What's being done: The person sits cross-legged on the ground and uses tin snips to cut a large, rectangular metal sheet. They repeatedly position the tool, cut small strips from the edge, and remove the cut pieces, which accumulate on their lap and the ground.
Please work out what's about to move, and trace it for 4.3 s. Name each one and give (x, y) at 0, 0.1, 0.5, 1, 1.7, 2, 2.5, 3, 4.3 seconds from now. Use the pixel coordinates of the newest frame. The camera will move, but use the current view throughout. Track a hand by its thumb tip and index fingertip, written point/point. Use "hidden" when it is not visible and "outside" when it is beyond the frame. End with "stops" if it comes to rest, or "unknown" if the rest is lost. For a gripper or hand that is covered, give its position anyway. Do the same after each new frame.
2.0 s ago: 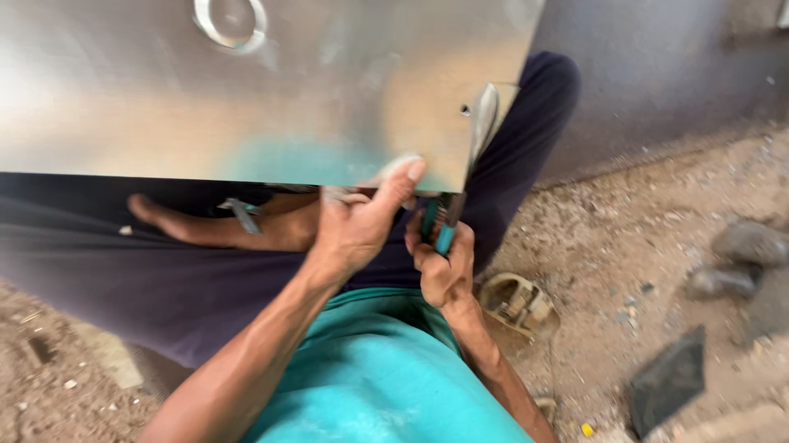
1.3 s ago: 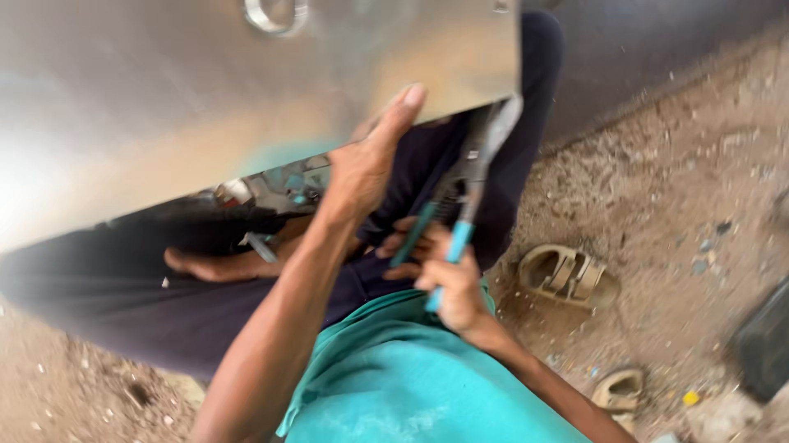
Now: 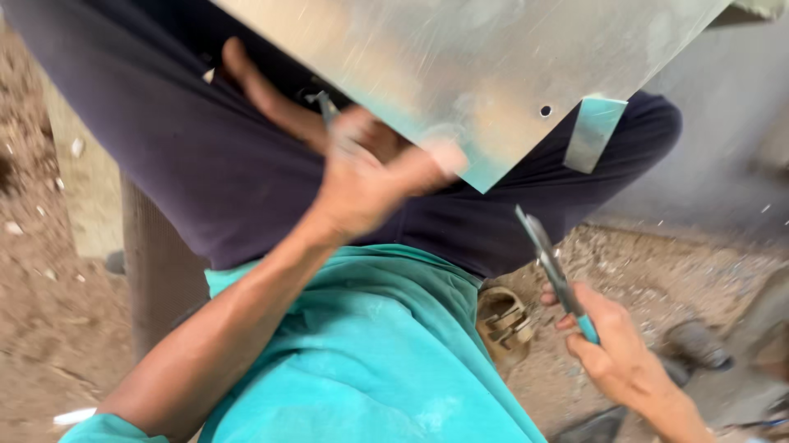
large metal sheet: (475, 68) (457, 59) (411, 46) (413, 41) (422, 53) (383, 43) (395, 34) outside outside
teal-handled tin snips: (555, 273) (550, 241) (532, 192) (520, 187) (493, 249) (494, 256) (500, 256) (569, 215) (512, 209)
narrow metal strip: (594, 133) (594, 133) (594, 133) (594, 133) (594, 133) (518, 124) (500, 181) (419, 149) (419, 149)
left hand: (448, 157)/(442, 124) (447, 172)/(437, 123) (422, 154)/(412, 105) (429, 165)/(421, 130) (428, 173)/(422, 129) (532, 178)/(502, 126) (522, 210)/(495, 214) (565, 107)/(554, 100) (467, 16)/(473, 33)
right hand: (570, 337)/(549, 290) (580, 318)/(546, 263) (571, 261)/(540, 224) (557, 251)/(552, 241) (495, 310)/(491, 309) (485, 313)/(485, 313) (485, 309)/(483, 303) (517, 282)/(507, 240) (510, 282)/(490, 252)

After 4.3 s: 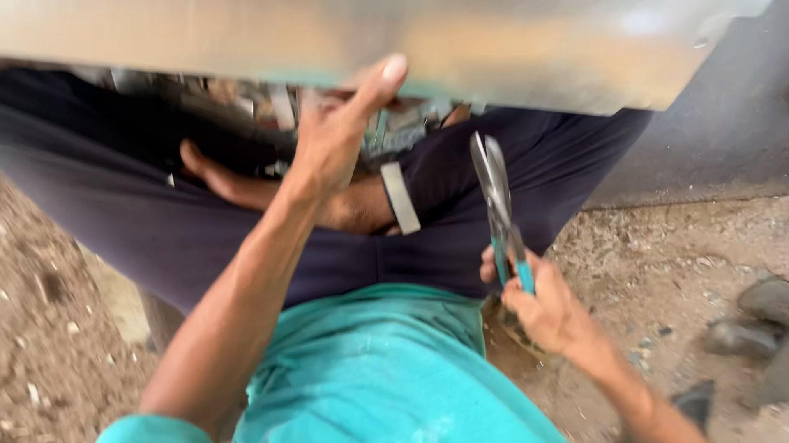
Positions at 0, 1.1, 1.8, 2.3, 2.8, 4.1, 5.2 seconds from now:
large metal sheet: (370, 43) (320, 32) (302, 15) (351, 14) outside (148, 51) (70, 98)
teal-handled tin snips: (502, 215) (477, 169) (516, 158) (527, 217) (603, 164) (341, 114) (427, 127)
left hand: (385, 67)/(401, 74) (512, 84)/(505, 66) (502, 66)/(497, 71) (449, 87)/(443, 80) (100, 145)/(147, 161) (49, 134)/(93, 111) (276, 78)/(300, 66)
right hand: (516, 289)/(491, 261) (424, 250)/(414, 216) (523, 243)/(529, 235) (505, 297)/(490, 278) (622, 215)/(606, 185) (372, 180)/(367, 174) (453, 193)/(454, 192)

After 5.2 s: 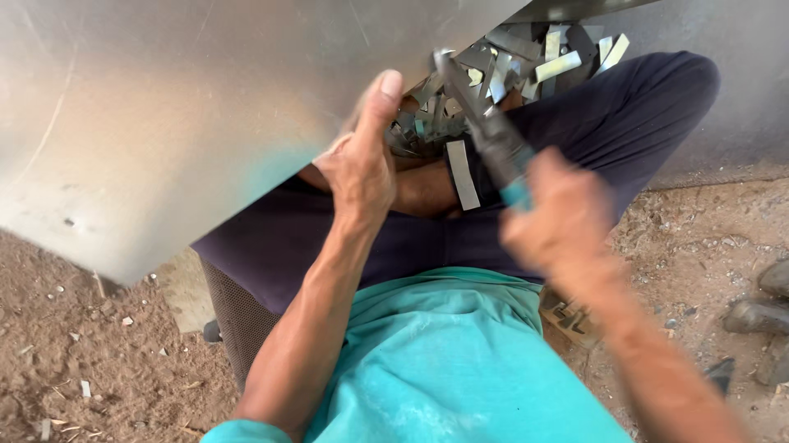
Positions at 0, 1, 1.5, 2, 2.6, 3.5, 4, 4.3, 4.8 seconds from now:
large metal sheet: (197, 98) (251, 33) (260, 79) (193, 112) (268, 43) (263, 66) (288, 61) (265, 60) (273, 45)
teal-handled tin snips: (488, 133) (498, 257) stops
small dark notched marking gauge: hidden hidden hidden hidden (535, 44) (516, 85) (501, 15) (517, 65) (538, 134)
left hand: (395, 88)/(403, 76) (24, 143)/outside (114, 327)/(106, 319) (259, 295)/(259, 282) (401, 127)/(407, 153) (399, 118)/(408, 126) (401, 115)/(415, 140) (396, 121)/(409, 137) (407, 134)/(410, 144)
right hand: (519, 194)/(518, 194) (477, 92)/(481, 68) (455, 152)/(458, 166) (527, 47)/(536, 34) (527, 45)/(541, 28) (511, 102)/(494, 87) (502, 5)/outside (487, 93)/(473, 96) (482, 228)/(468, 221)

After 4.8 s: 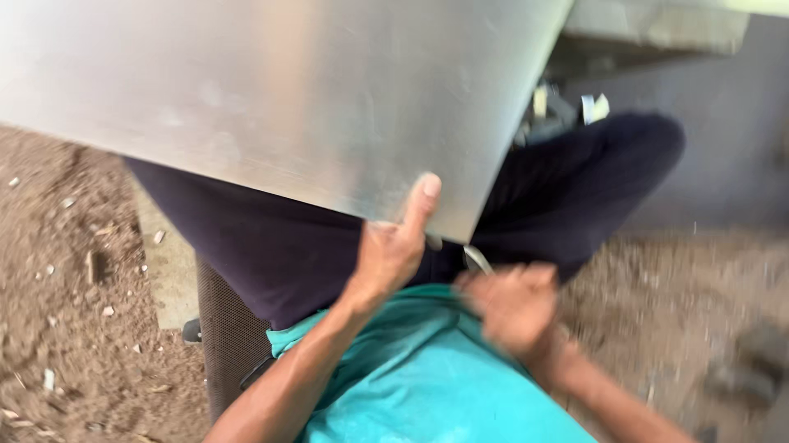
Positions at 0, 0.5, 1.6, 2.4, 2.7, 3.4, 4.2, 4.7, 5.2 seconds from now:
large metal sheet: (308, 98) (435, 83) (448, 104) (270, 135) (259, 141) (236, 141) (234, 127) (231, 132) (192, 194)
teal-handled tin snips: (478, 261) (542, 326) (563, 231) (435, 228) (395, 213) (375, 214) (408, 220) (452, 199) (344, 187)
small dark notched marking gauge: (553, 189) (566, 240) stops
narrow metal strip: hidden hidden hidden hidden (259, 217) (254, 224) (204, 221) hidden hidden
left hand: (426, 186)/(428, 193) (517, 155)/(520, 161) (565, 165)/(566, 167) (273, 228)/(280, 223) (269, 234)/(279, 227) (263, 241)/(272, 245) (213, 248)/(181, 236) (256, 216)/(275, 221) (175, 275)/(179, 250)
right hand: (493, 278)/(480, 269) (539, 362)/(553, 337) (540, 306)/(521, 294) (481, 298)/(457, 270) (449, 284)/(416, 253) (418, 268)/(409, 263) (458, 274)/(456, 269) (486, 247)/(472, 250) (408, 235)/(387, 223)

